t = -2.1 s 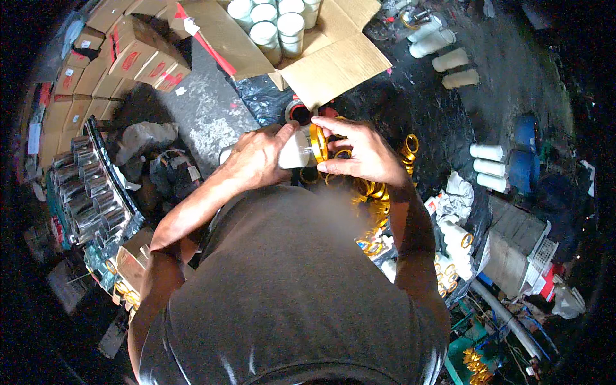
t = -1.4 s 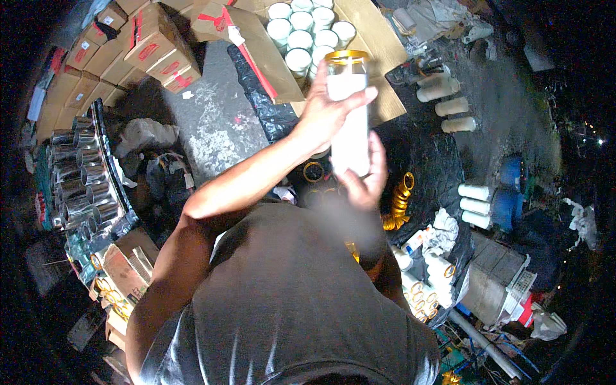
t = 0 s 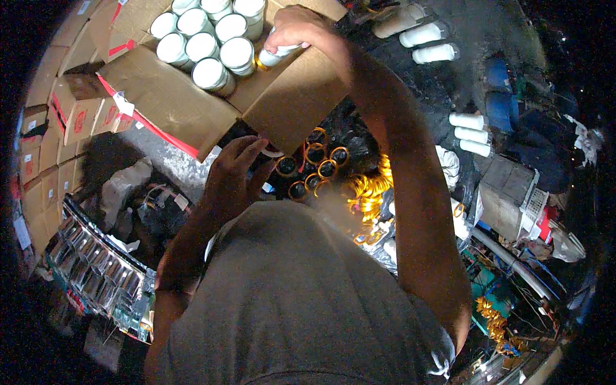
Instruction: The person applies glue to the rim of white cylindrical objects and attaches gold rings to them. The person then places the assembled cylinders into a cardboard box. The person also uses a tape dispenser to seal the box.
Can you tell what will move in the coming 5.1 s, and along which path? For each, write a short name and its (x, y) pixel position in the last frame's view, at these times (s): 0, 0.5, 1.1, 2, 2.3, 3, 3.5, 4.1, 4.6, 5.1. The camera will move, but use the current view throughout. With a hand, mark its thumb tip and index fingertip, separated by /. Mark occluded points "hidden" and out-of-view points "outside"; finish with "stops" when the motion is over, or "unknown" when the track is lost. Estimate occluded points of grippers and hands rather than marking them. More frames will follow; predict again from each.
white glass candle: (277, 53) (272, 44) (264, 47) (267, 52) (266, 45) (255, 32) (254, 30) (255, 38) stops
white glass candle: (398, 21) (398, 21) (398, 21) (398, 21) (398, 21) (398, 21) (398, 21) (398, 21) (408, 35) (372, 166)
left hand: (270, 164)/(263, 140) (267, 80)/(267, 72) (289, 71)/(282, 60) (283, 94)/(274, 79) (282, 94)/(276, 81) (289, 91)/(271, 79) (270, 63)/(253, 59) (277, 83)/(258, 73) (296, 195)/(297, 167) (328, 204)/(320, 146)
right hand: (273, 50)/(285, 36) (267, 42)/(281, 30) (270, 51)/(277, 31) (262, 52)/(276, 33) (258, 34)/(262, 35) (252, 19)/(261, 29) (256, 13)/(254, 27) (393, 33)/(410, 34) (412, 33)/(428, 37) (415, 149)/(419, 130)

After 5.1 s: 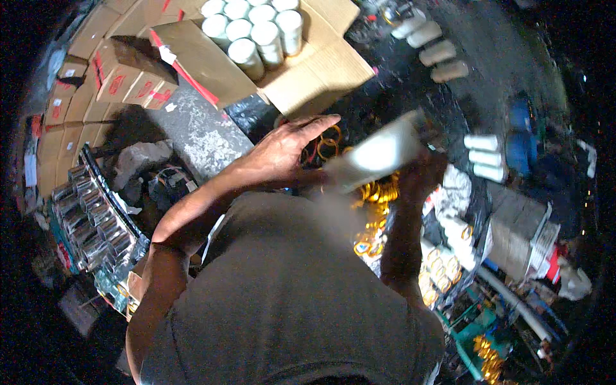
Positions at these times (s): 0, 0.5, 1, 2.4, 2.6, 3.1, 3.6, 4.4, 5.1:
white glass candle: (377, 154) (261, 162) (259, 181) (256, 176) (265, 170) (278, 175) (307, 179) (302, 177) (296, 162)
gold ring: hidden (331, 134) (338, 131) (328, 166) (324, 168) (341, 183) (346, 187) (333, 177) (326, 147)
left hand: (326, 173)/(328, 117) (264, 198)/(258, 153) (263, 209)/(255, 173) (258, 227)/(296, 170) (260, 216)/(282, 176) (273, 222)/(296, 168) (288, 205)/(299, 163) (285, 204)/(290, 163) (283, 195)/(288, 153)
right hand: (421, 141)/(427, 125) (335, 146)/(348, 130) (333, 144)/(348, 117) (313, 192)/(337, 139) (308, 194)/(334, 144) (326, 211)/(352, 159) (339, 219)/(341, 152) (336, 202)/(323, 149) (320, 204)/(340, 112)

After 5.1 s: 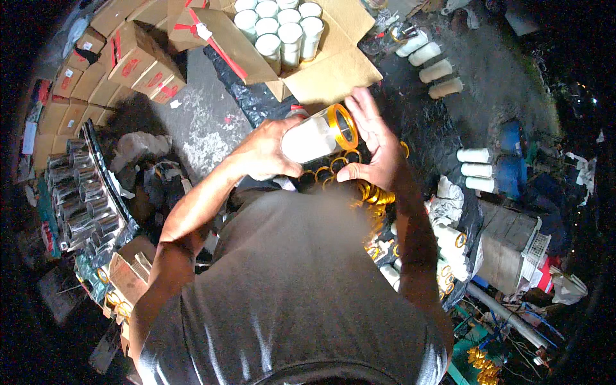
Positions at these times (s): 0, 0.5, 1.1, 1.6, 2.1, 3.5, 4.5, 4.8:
white glass candle: (314, 137) (363, 98) (337, 24) (323, 38) (330, 39) (333, 43) stops
gold ring: (342, 127) (365, 66) (305, 34) hidden hidden hidden hidden hidden
left hand: (297, 169)/(304, 132) (332, 104)/(297, 27) (308, 33)/(313, 32) (311, 59)/(316, 64) (322, 59)/(324, 66) (313, 55)/(304, 59) (283, 154)/(283, 132) (312, 168)/(318, 146)
right hand: (335, 173)/(359, 92) (348, 157)/(363, 122) (361, 40)/(376, 15) (327, 47)/(335, 28) (330, 49)/(332, 48) (369, 167)/(370, 162) (445, 83)/(455, 83) (443, 97)/(458, 96)

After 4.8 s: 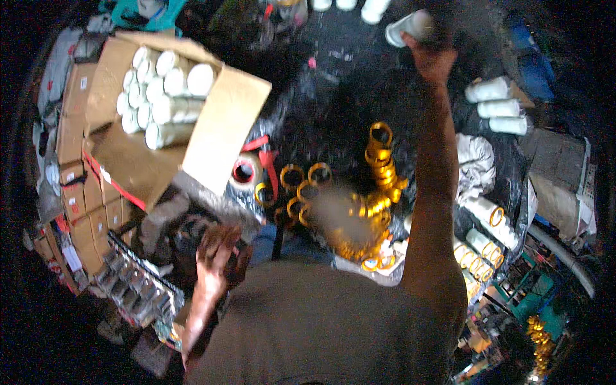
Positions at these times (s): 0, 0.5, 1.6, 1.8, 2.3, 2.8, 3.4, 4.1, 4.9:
white glass candle: (408, 29) (237, 236) (214, 262) (212, 271) (212, 274) (207, 278) (166, 231) (211, 93) (203, 96)
gold ring: (320, 174) (320, 174) (254, 243) (233, 265) (234, 254) (226, 255) (135, 143) hidden hidden
left hand: (243, 249)/(235, 230) (253, 249)/(229, 218) (230, 263)/(206, 237) (228, 268)/(206, 243) (227, 272)/(211, 240) (224, 281)/(210, 234) (117, 174)/(137, 155) (218, 90)/(227, 89) (224, 100)/(224, 102)
right hand: (404, 38)/(427, 23) (326, 197)/(326, 167) (259, 258)/(235, 217) (240, 286)/(207, 247) (243, 281)/(218, 244) (239, 285)/(208, 235) (234, 246)/(234, 185) (182, 105)/(194, 78) (183, 102)/(186, 79)

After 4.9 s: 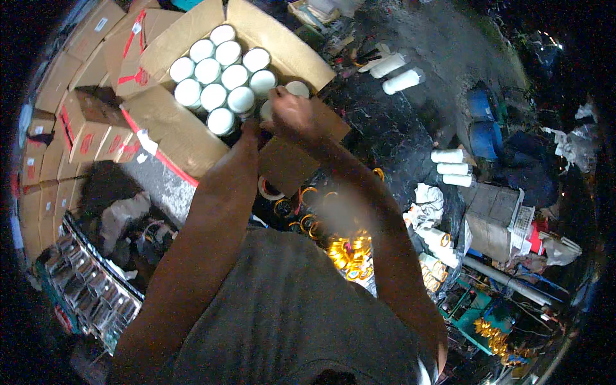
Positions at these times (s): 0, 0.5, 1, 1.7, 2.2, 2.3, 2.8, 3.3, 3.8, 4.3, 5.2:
white glass candle: (402, 82) (402, 82) (391, 87) (217, 274) (238, 274) (243, 272) (241, 273) (230, 273) (223, 274) (227, 285) (311, 240)
gold ring: (284, 213) (284, 213) (284, 213) (284, 213) (281, 208) (272, 214) (262, 209) (251, 258) (229, 287) (219, 284) (260, 241)
left hand: (255, 115)/(250, 117) (251, 138)/(244, 135) (266, 229)/(265, 202) (228, 263)/(217, 245) (253, 281)/(234, 258) (255, 282)/(239, 259) (249, 287)/(231, 264) (235, 291)/(217, 263) (228, 292)/(214, 262) (249, 289)/(197, 256) (255, 241)/(256, 197)
right hand: (266, 108)/(275, 89) (384, 52)/(383, 33) (403, 97)/(407, 77) (297, 223)/(295, 208) (281, 209)/(283, 195) (281, 219)/(281, 200) (262, 217)/(260, 195) (268, 254)/(245, 228) (245, 286)/(222, 257) (257, 293)/(239, 241) (345, 258)/(335, 220)

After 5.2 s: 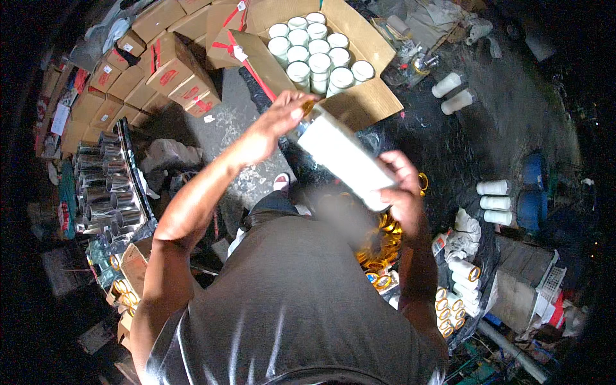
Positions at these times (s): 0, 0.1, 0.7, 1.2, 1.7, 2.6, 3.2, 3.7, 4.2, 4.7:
white glass candle: (346, 157) (364, 127) (335, 76) (320, 90) (317, 95) (325, 94) (325, 94) hidden hidden hidden
gold ring: (304, 114) (310, 88) (306, 89) hidden hidden hidden hidden hidden hidden hidden
open cardboard box: (316, 60) (316, 60) (316, 60) (316, 60) (316, 60) (309, 60) (298, 44) (322, 50) (311, 56) (322, 57)
red tape dispenser: (326, 149) (326, 149) (326, 149) (326, 149) (326, 149) (326, 149) (326, 149) (326, 149) (327, 149) (344, 157)
left hand: (300, 113)/(314, 100) (310, 87)/(322, 79) (328, 73)/(328, 80) (257, 64)/(253, 59) (239, 107)/(235, 103) (238, 82)/(239, 72) (273, 4)/outside (308, 71)/(304, 55) (317, 46)/(314, 41) (307, 21)/(298, 11)
right hand: (374, 193)/(374, 156) (390, 156)/(396, 124) (346, 77)/(355, 57) (323, 98)/(327, 76) (320, 101)/(326, 80) (365, 119)/(386, 110) (303, 80)/(328, 67) (311, 80)/(322, 74) (329, 156)/(348, 157) (343, 164)/(356, 154)

